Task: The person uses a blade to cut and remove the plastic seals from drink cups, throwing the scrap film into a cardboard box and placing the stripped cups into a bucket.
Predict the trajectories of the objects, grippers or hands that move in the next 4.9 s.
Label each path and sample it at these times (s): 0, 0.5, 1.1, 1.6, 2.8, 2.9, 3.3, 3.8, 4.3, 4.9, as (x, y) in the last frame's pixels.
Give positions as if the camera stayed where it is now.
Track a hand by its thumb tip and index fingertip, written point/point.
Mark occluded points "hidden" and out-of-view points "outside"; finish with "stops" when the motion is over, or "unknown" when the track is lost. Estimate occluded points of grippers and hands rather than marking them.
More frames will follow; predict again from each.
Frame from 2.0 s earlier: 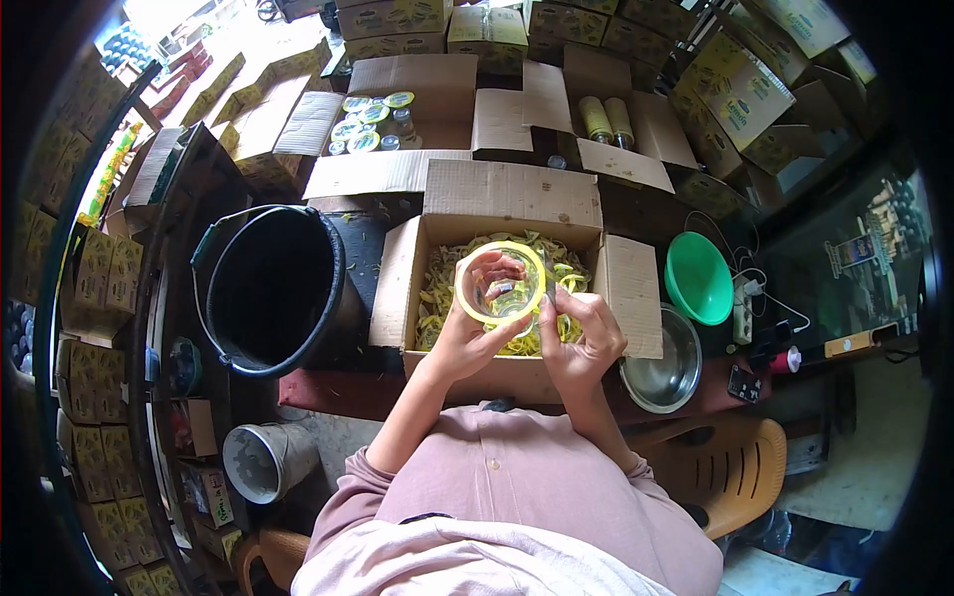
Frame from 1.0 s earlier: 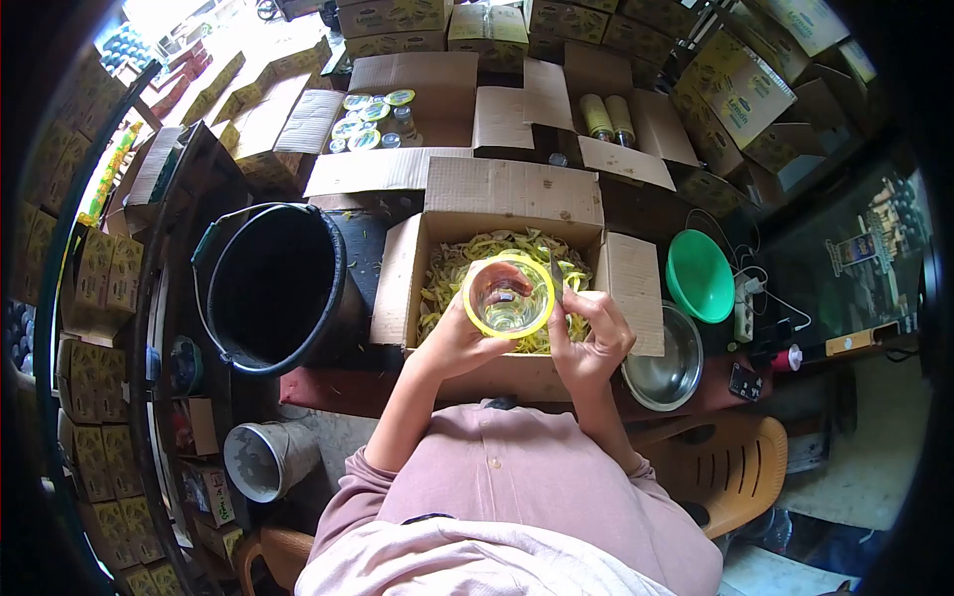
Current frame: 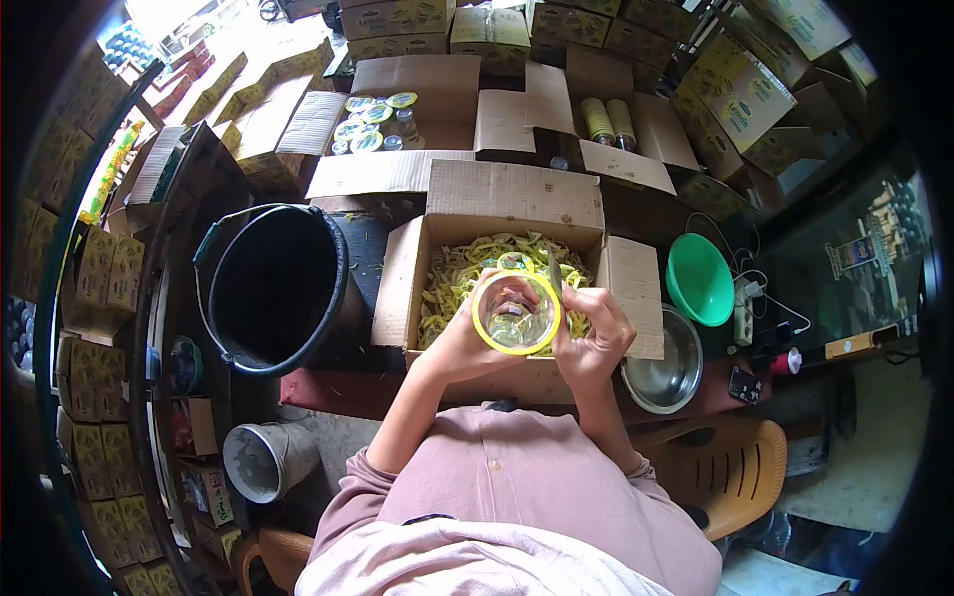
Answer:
clear plastic cup with yellow rim: (516, 313) (511, 289) (512, 291) (513, 293) (501, 297) (503, 299) (512, 312) (506, 303) (512, 315) (514, 296)
left hand: (532, 348)/(527, 286) (530, 325)/(507, 261) (533, 322)/(509, 264) (525, 328)/(513, 262) (529, 334)/(497, 259) (533, 335)/(503, 260) (530, 349)/(515, 277) (524, 338)/(508, 264) (521, 353)/(519, 281) (536, 326)/(511, 255)

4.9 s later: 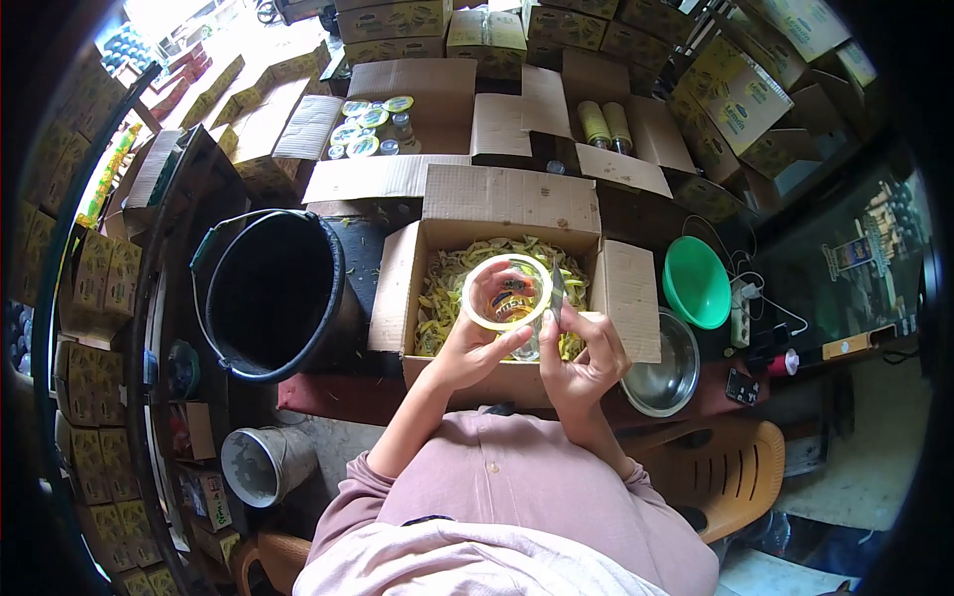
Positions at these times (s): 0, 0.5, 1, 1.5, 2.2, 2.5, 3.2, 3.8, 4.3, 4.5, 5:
clear plastic cup with yellow rim: (510, 302) (505, 300) (510, 310) (507, 308) (506, 317) (505, 315) (508, 311) (499, 320) (505, 322) (515, 329) (550, 331)
metal cutter blade: (558, 291) (553, 285) (567, 273) (557, 292) (568, 290) (557, 301) (561, 293) (599, 276) (620, 285) (694, 322) (657, 355)
left hand: (532, 333)/(508, 261) (521, 335)/(503, 271) (535, 347)/(513, 272) (534, 342)/(510, 274) (527, 351)/(508, 275) (529, 349)/(507, 275) (532, 348)/(504, 278) (503, 332)/(492, 277) (485, 304)/(500, 268) (507, 312)/(511, 280) (545, 312)/(538, 283)
right hand: (550, 320)/(560, 306) (553, 312)/(559, 297) (557, 308)/(568, 289) (552, 321)/(559, 307) (559, 322)/(571, 307) (548, 331)/(560, 319) (553, 322)/(563, 306) (590, 300)/(605, 282) (606, 310)/(624, 289) (680, 333)/(707, 328) (661, 350)/(661, 347)

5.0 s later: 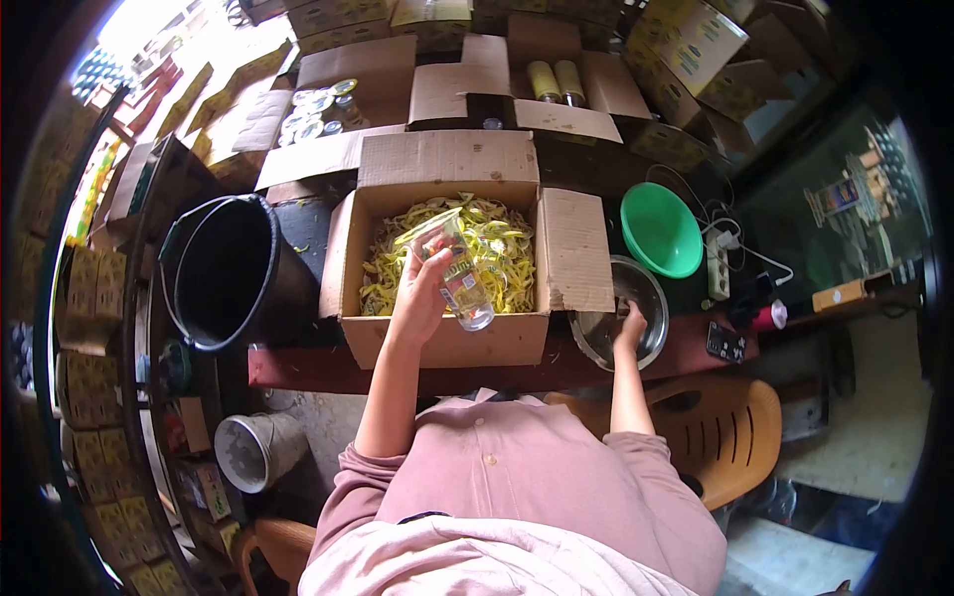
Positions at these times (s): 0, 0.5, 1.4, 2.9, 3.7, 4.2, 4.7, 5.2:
clear plastic cup with yellow rim: (453, 273) (220, 254) (225, 262) (205, 286) (214, 270) (492, 96) (489, 123) (486, 116)
metal cutter blade: (622, 308) (622, 315) (593, 319) (197, 279) hidden hidden hidden hidden
left hand: (439, 251)/(441, 226) (210, 259)/(212, 242) (208, 265)/(219, 249) (209, 290)/(223, 261) (121, 370)/(150, 329) (135, 288)/(123, 299) (214, 179)/(213, 159) (204, 158)/(205, 139)
right hand: (625, 303)/(626, 299) (624, 328)/(627, 308) (594, 330)/(602, 319) (221, 316)/(200, 274) (230, 287)/(221, 267) (514, 88)/(524, 78) (489, 128)/(494, 116) (486, 120)/(495, 105)

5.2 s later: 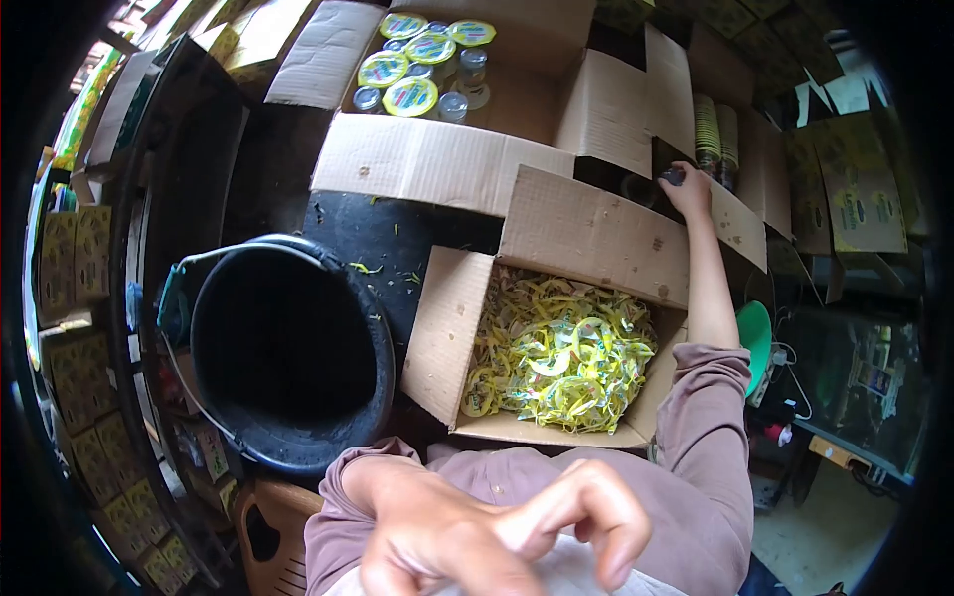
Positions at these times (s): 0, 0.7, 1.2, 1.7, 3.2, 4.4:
metal cutter blade: hidden hidden hidden hidden (253, 470) (271, 454)
drink cup with yellow lemon seal: (452, 107) (453, 103) (614, 168) (546, 507) (260, 422) (269, 425)
left hand: outside (260, 421)/(278, 379) (339, 455)/(367, 386) (543, 513)/(543, 457) (299, 428)/(226, 398) (305, 432)/(234, 399)
right hand: (661, 181)/(674, 164) (443, 110)/(453, 96) (666, 224)/(676, 198) (626, 523)/(638, 519) (286, 481)/(254, 470) (305, 469)/(279, 456)

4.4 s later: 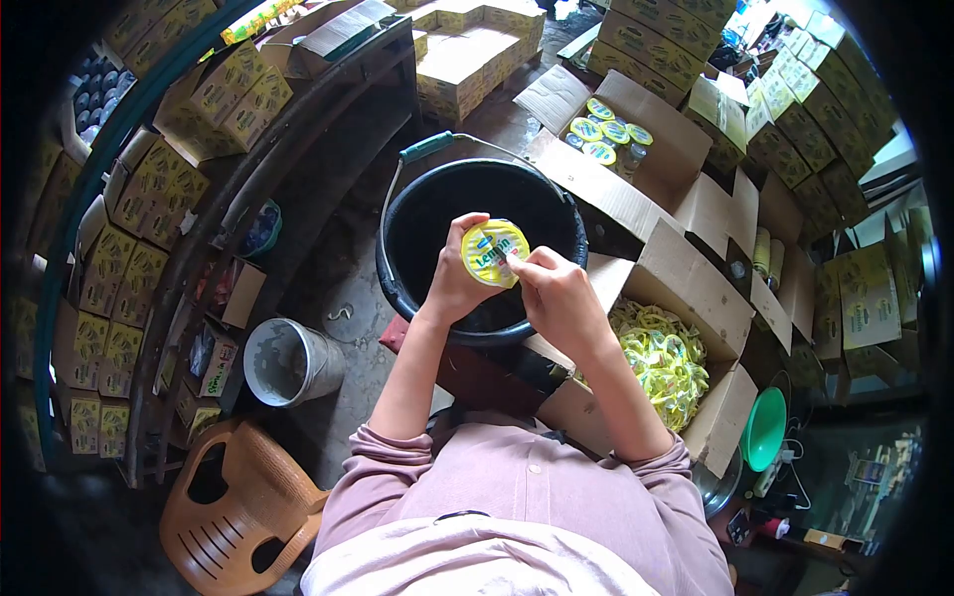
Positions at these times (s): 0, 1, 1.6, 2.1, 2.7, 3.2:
metal cutter blade: (507, 261) (511, 273) (516, 272) (560, 251) (603, 314) (635, 327)
drink cup with yellow lemon seal: (493, 255) (507, 277) (510, 276) (506, 269) (449, 270) (437, 242)
left hand: (518, 277)/(486, 217) (519, 313)/(519, 245) (521, 310)/(521, 246) (519, 300)/(513, 238) (478, 281)/(485, 248) (473, 260)/(477, 223)
right hand: (529, 285)/(514, 265) (544, 279)/(515, 275) (557, 277)/(529, 274) (606, 255)/(578, 249) (620, 332)/(616, 315) (643, 346)/(651, 323)

